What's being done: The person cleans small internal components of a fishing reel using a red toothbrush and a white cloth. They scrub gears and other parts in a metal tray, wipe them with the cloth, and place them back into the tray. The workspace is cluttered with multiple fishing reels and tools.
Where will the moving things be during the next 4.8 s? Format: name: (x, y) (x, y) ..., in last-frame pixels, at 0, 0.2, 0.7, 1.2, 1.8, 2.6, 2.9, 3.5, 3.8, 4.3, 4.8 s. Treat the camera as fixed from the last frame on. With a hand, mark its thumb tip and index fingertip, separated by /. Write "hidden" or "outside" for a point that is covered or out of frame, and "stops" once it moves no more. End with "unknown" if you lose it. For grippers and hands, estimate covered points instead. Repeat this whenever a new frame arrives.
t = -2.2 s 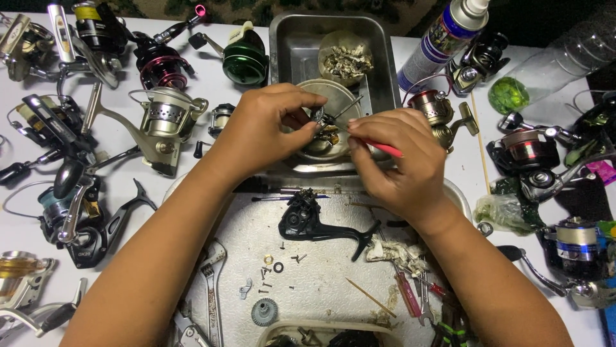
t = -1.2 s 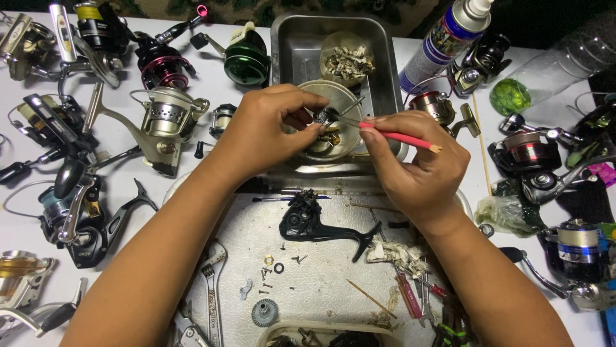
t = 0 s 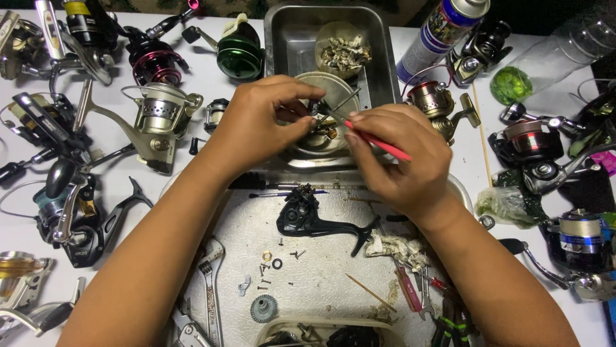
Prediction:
red-handled small brush: (368, 138) (370, 131) (366, 131) (364, 134) (367, 130) (368, 126) (343, 136) (379, 131) (357, 137) (355, 138) (368, 120)
right hand: (347, 130)/(351, 124) (350, 127)/(353, 120) (348, 128)/(349, 122) (348, 129)/(349, 121) (350, 127)/(351, 119) (355, 126)/(359, 115) (334, 140)/(337, 135) (360, 125)/(359, 121) (340, 131)/(341, 126) (341, 130)/(342, 126) (352, 117)/(354, 116)

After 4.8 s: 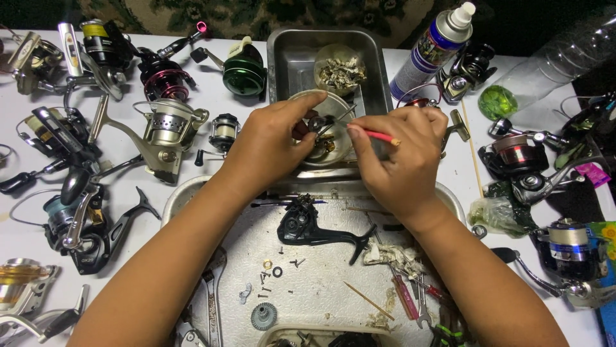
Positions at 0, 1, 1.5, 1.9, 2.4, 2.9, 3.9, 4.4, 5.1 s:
red-handled small brush: (364, 132) (342, 151) (344, 144) (356, 143) (360, 138) (348, 149) (363, 137) (366, 137) (372, 136)
left hand: (310, 135)/(323, 95) (307, 131)/(318, 108) (309, 131)/(317, 106) (311, 133)/(319, 109) (311, 132)/(317, 108) (309, 132)/(317, 106) stops
right hand: (349, 129)/(351, 128) (328, 151)/(335, 152) (333, 144)/(338, 145) (341, 137)/(340, 131) (346, 138)/(344, 131) (338, 145)/(336, 138) (350, 130)/(347, 127) (350, 135)/(348, 131) (353, 134)/(353, 131)

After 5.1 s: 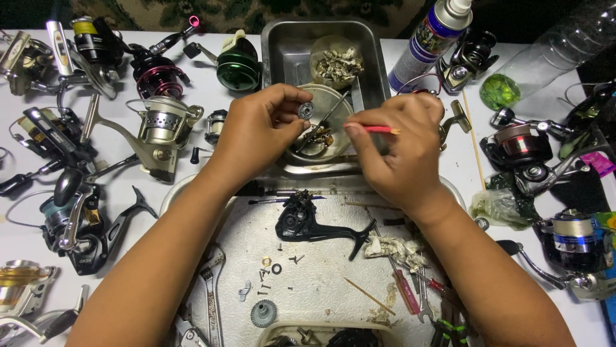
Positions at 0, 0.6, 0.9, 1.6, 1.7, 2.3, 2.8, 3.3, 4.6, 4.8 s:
red-handled small brush: (368, 128) (336, 138) (371, 121) (361, 123) (360, 129) (359, 126) (352, 137) (348, 132) (357, 124) (361, 127)
right hand: (348, 126)/(348, 124) (327, 142)/(329, 138) (355, 120)/(358, 115) (349, 123)/(350, 119) (345, 129)/(346, 124) (346, 125)/(344, 122) (341, 135)/(340, 133) (337, 133)/(335, 129) (339, 130)/(343, 119) (341, 129)/(346, 123)

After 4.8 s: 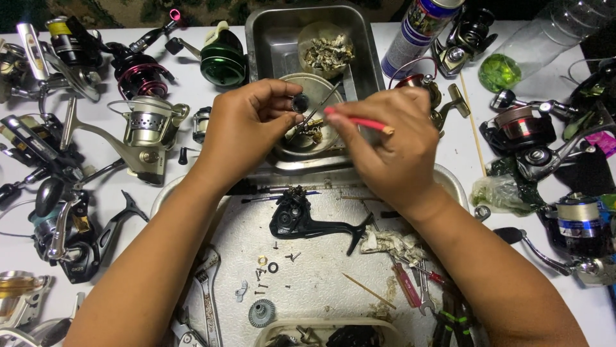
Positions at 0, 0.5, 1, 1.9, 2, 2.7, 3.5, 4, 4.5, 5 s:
red-handled small brush: (350, 119) (340, 131) (340, 132) (347, 114) (333, 133) (341, 126) (329, 128) (345, 117) (338, 127) (336, 130)
right hand: (329, 122)/(334, 115) (324, 132)/(327, 121) (325, 133)/(326, 125) (335, 120)/(333, 115) (326, 136)/(321, 128) (329, 124)/(329, 121) (315, 139)/(320, 131) (331, 119)/(335, 120) (328, 125)/(327, 120) (330, 128)/(330, 120)

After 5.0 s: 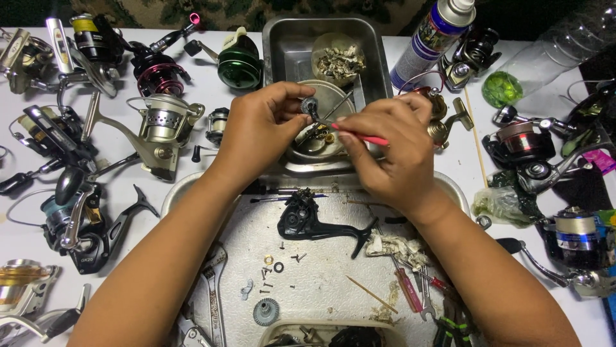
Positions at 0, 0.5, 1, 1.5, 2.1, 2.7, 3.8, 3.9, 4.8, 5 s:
red-handled small brush: (350, 132) (358, 120) (358, 123) (359, 123) (361, 119) (370, 113) (362, 116) (365, 120) (377, 110) (371, 114)
small gray gear: (308, 105) (308, 106) (306, 104) (307, 107) (308, 108) (314, 104) (313, 97) (314, 98) (320, 100) (319, 106)
left hand: (307, 118)/(311, 86) (311, 121)/(314, 86) (306, 121)/(310, 87) (308, 122)/(308, 91) (312, 125)/(312, 95) (316, 115)/(317, 89) (313, 114)/(315, 85) (313, 113)/(314, 85) (321, 111)/(322, 90) (320, 117)/(326, 87)
right hand: (345, 130)/(345, 123) (349, 120)/(348, 113) (348, 121)/(347, 116) (345, 127)/(348, 124) (349, 125)/(349, 121) (364, 110)/(367, 106) (350, 124)/(353, 118) (353, 122)/(358, 115) (374, 111)/(372, 105) (365, 113)/(364, 110)

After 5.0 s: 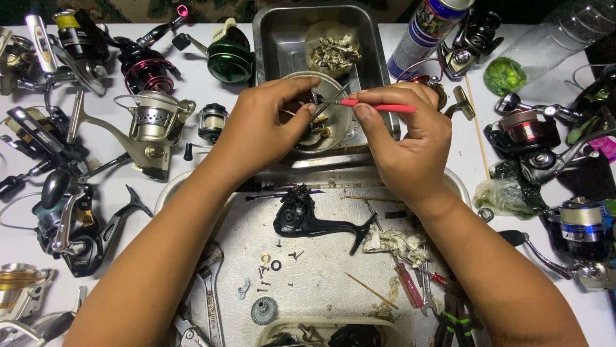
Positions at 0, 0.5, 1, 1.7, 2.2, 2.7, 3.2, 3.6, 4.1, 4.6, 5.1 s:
red-handled small brush: (366, 105) (339, 124) (328, 138) (373, 111) (376, 101) (366, 106) (359, 119) (366, 106) (354, 120) (362, 112) (361, 122)
left hand: (314, 110)/(319, 78) (316, 99)/(320, 82) (308, 106)/(320, 90) (310, 109)/(322, 88) (307, 105)/(319, 82) (302, 100)/(314, 76) stops
right hand: (359, 105)/(359, 101) (327, 132)/(332, 117) (319, 143)/(321, 138) (371, 111)/(369, 104) (372, 106)/(366, 100) (357, 119)/(354, 111) (351, 122)/(348, 117) (359, 114)/(355, 109) (345, 125)/(343, 118) (354, 115)/(351, 110) (351, 121)/(348, 117)

